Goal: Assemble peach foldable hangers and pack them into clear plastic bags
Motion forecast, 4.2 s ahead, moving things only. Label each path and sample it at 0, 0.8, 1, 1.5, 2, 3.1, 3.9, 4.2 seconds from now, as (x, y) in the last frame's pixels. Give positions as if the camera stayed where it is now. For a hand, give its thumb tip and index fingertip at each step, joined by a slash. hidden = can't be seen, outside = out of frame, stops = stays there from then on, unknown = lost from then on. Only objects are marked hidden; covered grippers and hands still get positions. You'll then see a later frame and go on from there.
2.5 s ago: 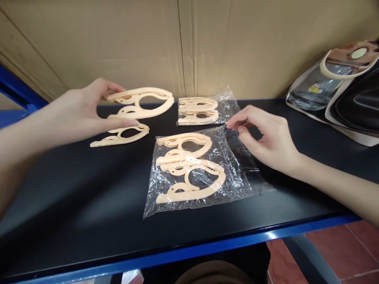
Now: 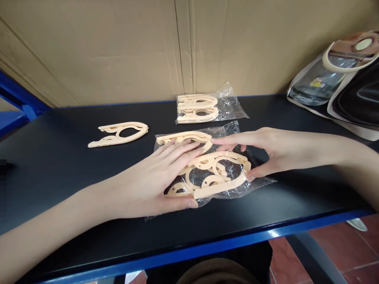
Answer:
peach foldable hanger: (218, 174) (201, 178) (197, 179) (193, 180) (192, 181) (185, 183) stops
peach foldable hanger: (119, 134) (119, 134) (119, 134) (119, 134) (119, 134) (119, 134) (123, 129) (130, 113)
left hand: (197, 202)/(206, 148) (195, 199)/(206, 149) (194, 198)/(208, 150) (194, 197)/(208, 149) (195, 200)/(206, 149) (163, 148)/(158, 112) (123, 137)/(118, 120) (134, 120)/(121, 107)
right hand: (245, 177)/(209, 141) (233, 180)/(203, 159) (228, 181)/(203, 158) (224, 186)/(204, 164) (223, 184)/(203, 162) (224, 161)/(215, 158) (236, 133)/(225, 135) (243, 126)/(229, 125)

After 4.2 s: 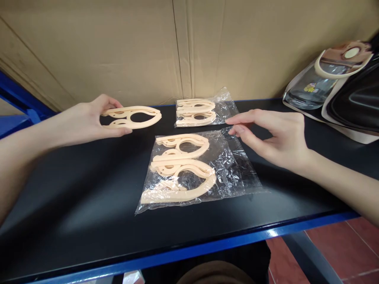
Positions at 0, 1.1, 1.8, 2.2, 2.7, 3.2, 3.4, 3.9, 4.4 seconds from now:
peach foldable hanger: (131, 118) (234, 127) (231, 154) (215, 158) (212, 158) (206, 159) (205, 158) (200, 159) (197, 158)
left hand: (135, 124)/(123, 111) (189, 167)/(186, 122) (185, 174)/(187, 140) (186, 176)/(188, 142) (187, 178)/(191, 141) (186, 179)/(190, 143) stops
right hand: (237, 130)/(225, 129) (233, 150)/(220, 106) (240, 172)/(214, 123) (223, 176)/(203, 132) (228, 177)/(205, 131) (231, 177)/(204, 137) (234, 170)/(210, 133) (231, 169)/(209, 133) (228, 169)/(205, 140)

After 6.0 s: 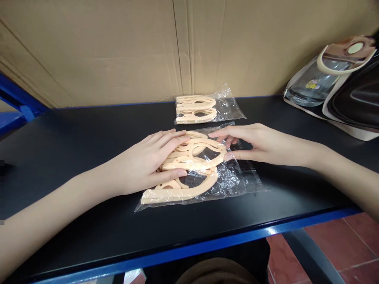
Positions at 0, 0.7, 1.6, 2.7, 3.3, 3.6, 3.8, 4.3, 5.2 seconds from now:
peach foldable hanger: (182, 184) (182, 184) (182, 184) (182, 184) (182, 184) (185, 192) stops
peach foldable hanger: (193, 154) (191, 153) (191, 153) (191, 153) (191, 153) (196, 161) stops
clear plastic bag with hangers: (198, 166) (197, 166) (196, 165) (196, 165) (197, 167) (203, 174) (202, 175) (197, 174) (196, 174)
left hand: (188, 174)/(188, 140) (186, 172)/(190, 139) (179, 169)/(191, 138) (180, 170)/(193, 141) (178, 170)/(194, 142) (181, 174)/(198, 146) stops
right hand: (225, 159)/(207, 137) (227, 149)/(211, 132) (228, 142)/(219, 127) (227, 135)/(233, 132) (228, 137)/(244, 145) (230, 121)/(233, 133) (226, 126)/(222, 134) (222, 176)/(204, 151) (212, 185)/(197, 144)

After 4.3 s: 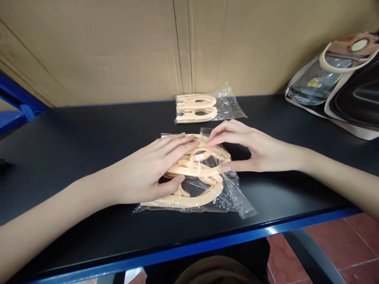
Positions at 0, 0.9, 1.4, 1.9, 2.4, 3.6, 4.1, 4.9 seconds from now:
peach foldable hanger: (187, 192) (187, 192) (187, 192) (177, 177) (179, 180) stops
peach foldable hanger: (197, 161) (197, 161) (197, 161) (176, 144) (180, 147) stops
clear plastic bag with hangers: (197, 174) (196, 174) (196, 173) (180, 162) stops
right hand: (222, 175)/(204, 150) (212, 184)/(197, 143) (220, 193)/(195, 143) (221, 153)/(205, 128) (228, 142)/(214, 128) (217, 153)/(216, 152) (224, 150)/(214, 156) (218, 157)/(205, 148)

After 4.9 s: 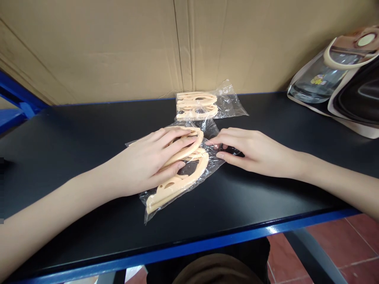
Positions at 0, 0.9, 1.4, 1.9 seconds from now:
right hand: (219, 155)/(205, 146) (219, 156)/(204, 146) (222, 158)/(201, 131) (221, 156)/(198, 134)

